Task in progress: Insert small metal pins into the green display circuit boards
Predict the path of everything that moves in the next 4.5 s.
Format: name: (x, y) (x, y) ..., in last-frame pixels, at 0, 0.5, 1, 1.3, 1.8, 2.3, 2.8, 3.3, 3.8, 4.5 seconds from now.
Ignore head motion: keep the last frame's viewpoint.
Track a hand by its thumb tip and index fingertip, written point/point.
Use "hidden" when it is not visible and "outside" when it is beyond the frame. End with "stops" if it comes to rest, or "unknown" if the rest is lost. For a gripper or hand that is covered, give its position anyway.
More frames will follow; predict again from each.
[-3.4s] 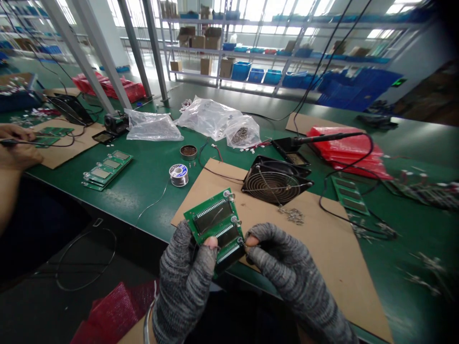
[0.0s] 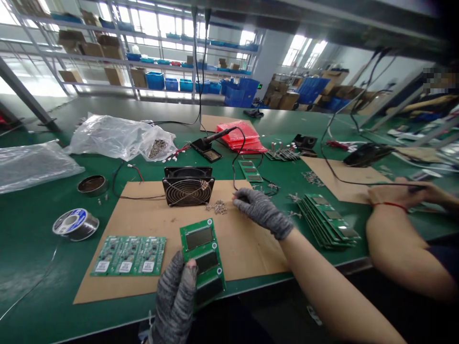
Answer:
green display circuit board: (204, 261) (200, 258) (198, 257) (197, 255) (199, 255) (198, 255) (198, 255) (200, 257) (195, 258) (195, 256)
left hand: (186, 278)/(194, 268) (184, 282)/(191, 265) (183, 281)/(192, 264) (183, 281)/(192, 264) (187, 283)/(198, 266) (187, 284)/(197, 267) (188, 286)/(200, 268) (191, 287)/(203, 272) (180, 281)/(190, 266) (180, 281)/(189, 264)
right hand: (237, 199)/(234, 199) (236, 204)/(231, 201) (236, 204)/(235, 203) (230, 211)/(230, 213) (216, 225)/(217, 225) (217, 226)/(219, 225) (215, 224)/(217, 225) (213, 225)/(214, 224) (238, 204)/(235, 204) (236, 207)/(236, 208)

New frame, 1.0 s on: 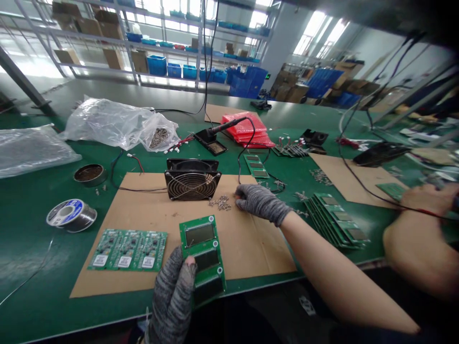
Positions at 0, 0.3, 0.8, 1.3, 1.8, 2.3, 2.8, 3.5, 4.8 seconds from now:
left hand: (184, 279)/(195, 264) (185, 279)/(195, 264) (189, 282)/(201, 266) (189, 283)/(200, 268) (190, 285)/(203, 269) (192, 287)/(207, 273) (181, 279)/(193, 267) (181, 278)/(192, 265) (190, 282)/(202, 266)
right hand: (241, 200)/(239, 199) (236, 209)/(236, 210) (222, 224)/(222, 223) (223, 225)/(225, 224) (221, 223)/(222, 223) (219, 224)/(220, 223) (243, 201)/(240, 201) (242, 204)/(242, 205) (217, 240)/(217, 242)

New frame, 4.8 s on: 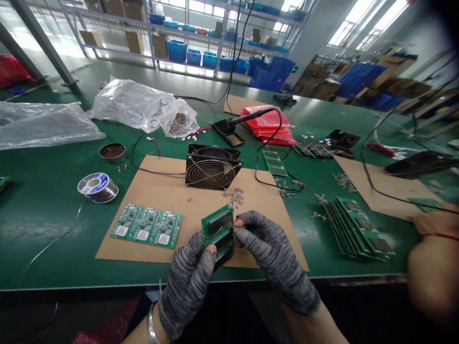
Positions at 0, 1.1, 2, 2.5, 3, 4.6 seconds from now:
green display circuit board: (219, 238) (215, 237) (211, 233) (211, 233) (211, 233) (218, 230)
left hand: (202, 263)/(218, 250) (196, 257)/(209, 245) (193, 254)/(203, 239) (193, 255)/(204, 242) (193, 254)/(207, 243) (173, 255)/(181, 234)
right hand: (234, 227)/(233, 229) (249, 198)/(243, 196) (236, 242)/(237, 248) (234, 240)/(235, 247) (233, 241)/(234, 246) (242, 241)/(232, 221)

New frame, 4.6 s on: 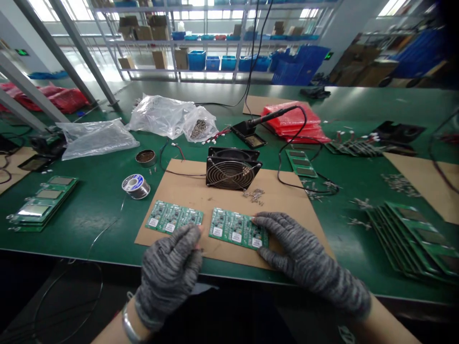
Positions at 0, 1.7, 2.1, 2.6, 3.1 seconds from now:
green display circuit board: (238, 228) (217, 221) stops
green display circuit board: (423, 232) (352, 217) (218, 245) (229, 257) (235, 262)
left hand: (196, 245)/(203, 227) (223, 268)/(230, 238) (209, 260)/(218, 252) (209, 270)/(222, 254) (218, 281)/(233, 261)
right hand: (263, 242)/(252, 221) (311, 255)/(345, 226) (273, 218)/(274, 205) (271, 206)/(266, 203) (274, 234)/(275, 234)

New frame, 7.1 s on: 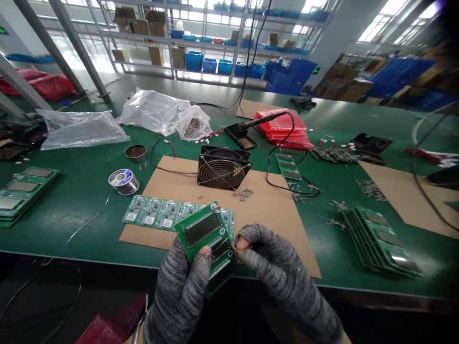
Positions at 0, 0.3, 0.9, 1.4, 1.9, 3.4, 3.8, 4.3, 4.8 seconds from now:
green display circuit board: (209, 247) (213, 250) (216, 252) (217, 254) (196, 244) (194, 247) (199, 244) (203, 247) (202, 251)
left hand: (195, 266)/(211, 252) (197, 274)/(215, 262) (208, 265)/(220, 243) (211, 268)/(222, 244) (186, 260)/(205, 255) (185, 259)/(190, 237) (188, 263)/(191, 242) (192, 268)/(200, 251) (193, 274)/(203, 256)
right hand: (239, 248)/(240, 249) (239, 244)/(238, 245) (237, 239)/(235, 240) (236, 239)/(237, 240) (257, 205)/(253, 201) (266, 199)/(269, 194) (242, 246)/(243, 244) (234, 257)/(233, 258) (234, 263)/(233, 264)

